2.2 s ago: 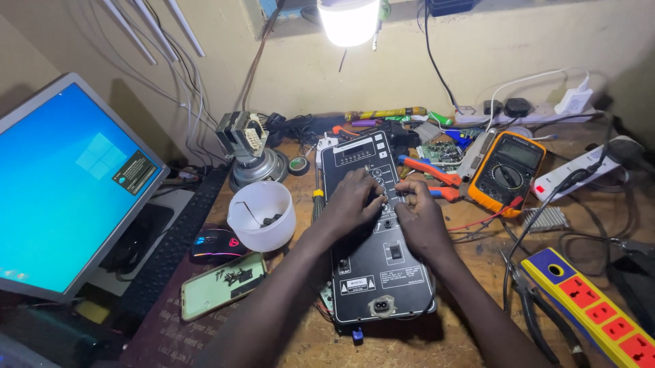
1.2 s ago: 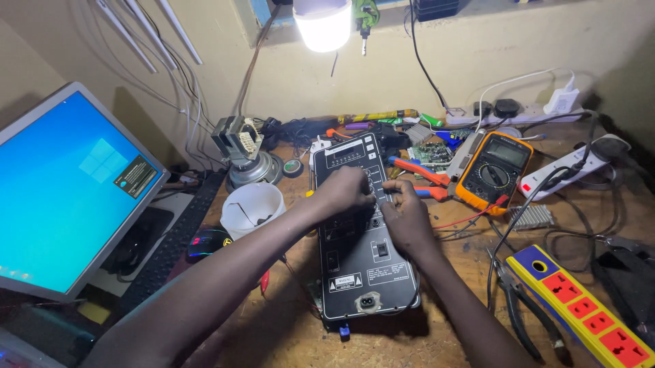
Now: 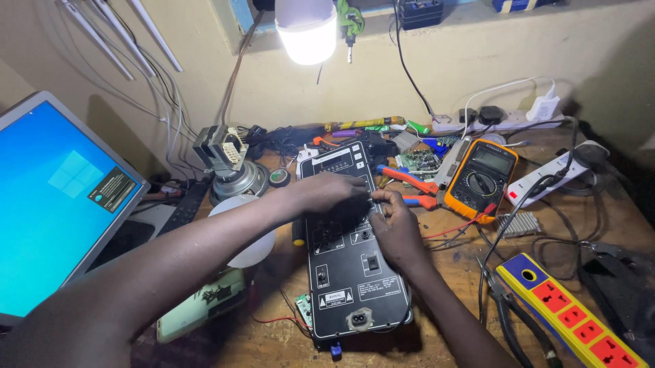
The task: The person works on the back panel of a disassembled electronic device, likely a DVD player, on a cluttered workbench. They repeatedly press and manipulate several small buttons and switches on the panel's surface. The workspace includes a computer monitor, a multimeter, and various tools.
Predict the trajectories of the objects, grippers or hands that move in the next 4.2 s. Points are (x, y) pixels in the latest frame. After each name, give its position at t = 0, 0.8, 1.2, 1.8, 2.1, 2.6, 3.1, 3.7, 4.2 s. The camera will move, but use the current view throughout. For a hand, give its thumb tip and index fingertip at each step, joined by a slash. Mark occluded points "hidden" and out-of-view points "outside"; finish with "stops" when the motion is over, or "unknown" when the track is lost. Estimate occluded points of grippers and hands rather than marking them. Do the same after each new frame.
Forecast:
left hand: (349, 202)/(358, 199) (352, 209)/(351, 194) (357, 200)/(352, 197) (354, 203)/(356, 179) (349, 206)/(350, 177) (341, 210)/(340, 181) (343, 209)/(343, 188) (345, 209)/(346, 193) (346, 208)/(347, 196)
right hand: (375, 219)/(370, 198) (371, 220)/(368, 197) (371, 221)/(370, 199) (373, 221)/(371, 199) (370, 220)/(362, 195) (365, 223)/(353, 201) (360, 226)/(353, 205) stops

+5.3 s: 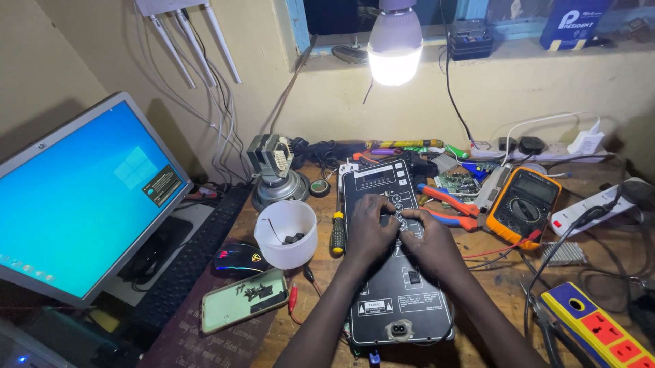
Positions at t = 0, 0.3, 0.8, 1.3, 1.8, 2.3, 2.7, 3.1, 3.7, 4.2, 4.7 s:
right hand: (406, 241)/(398, 219) (407, 238)/(400, 216) (401, 232)/(402, 218) (407, 224)/(398, 202) (407, 224)/(399, 206) (407, 226)/(400, 204) (405, 224)/(398, 208) (406, 224)/(402, 213) (406, 223)/(399, 208) (408, 223)/(402, 202) (407, 223)/(399, 208)

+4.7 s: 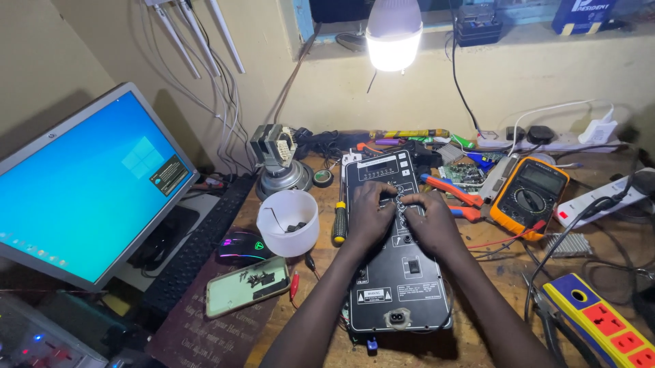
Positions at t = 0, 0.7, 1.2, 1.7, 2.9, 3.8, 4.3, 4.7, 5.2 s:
left hand: (392, 206)/(394, 194) (398, 201)/(402, 184) (405, 192)/(398, 191) (402, 200)/(400, 190) (403, 202)/(402, 192) (402, 202)/(403, 189) (398, 201)/(409, 187) (401, 190)/(400, 183) (383, 203)/(390, 183)
right hand: (408, 212)/(401, 197) (415, 211)/(415, 189) (417, 207)/(416, 187) (415, 209)/(417, 189) (416, 215)/(418, 192) (416, 214)/(418, 193) (416, 214)/(418, 192) (417, 212)/(419, 190) (410, 215)/(403, 193)

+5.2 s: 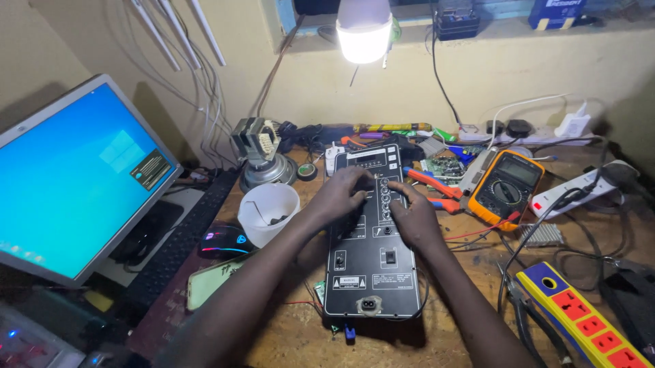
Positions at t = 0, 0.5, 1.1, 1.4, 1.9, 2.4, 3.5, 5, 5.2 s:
small metal nut: hidden hidden hidden hidden (230, 272) (241, 246) (386, 176) (385, 179) (382, 180)
left hand: (366, 196)/(372, 176) (263, 196)/(270, 184) (215, 285)/(225, 269) (217, 280)/(228, 269) (230, 278)/(231, 276) (246, 251)/(244, 243) (383, 174)/(387, 169) (385, 183)/(388, 164) (382, 182)/(393, 162)
right hand: (391, 207)/(385, 185) (387, 211)/(380, 192) (387, 207)/(382, 202) (387, 210)/(384, 208) (387, 208)/(384, 207) (391, 211)/(387, 204) (396, 205)/(394, 191) stops

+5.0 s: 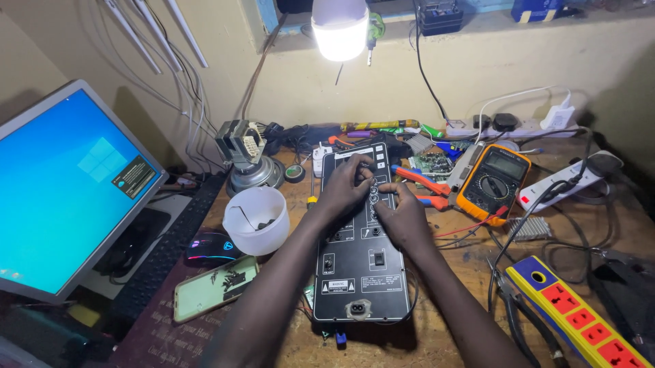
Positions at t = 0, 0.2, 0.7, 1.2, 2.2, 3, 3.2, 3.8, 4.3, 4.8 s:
left hand: (371, 182)/(373, 163) (368, 181)/(378, 161) (360, 186)/(365, 147) (360, 189)/(365, 183) (358, 196)/(361, 179) (332, 185)/(339, 170) (329, 183)/(339, 169) (341, 176)/(359, 167) (348, 185)/(354, 162) (367, 185)/(369, 172)
right hand: (381, 206)/(379, 191) (381, 206)/(379, 191) (380, 204)/(376, 177) (376, 205)/(370, 175) (373, 200)/(368, 179) (372, 201)/(367, 178) (373, 201)/(368, 179) (373, 200)/(369, 175) (375, 199)/(371, 178) (386, 199)/(388, 173)

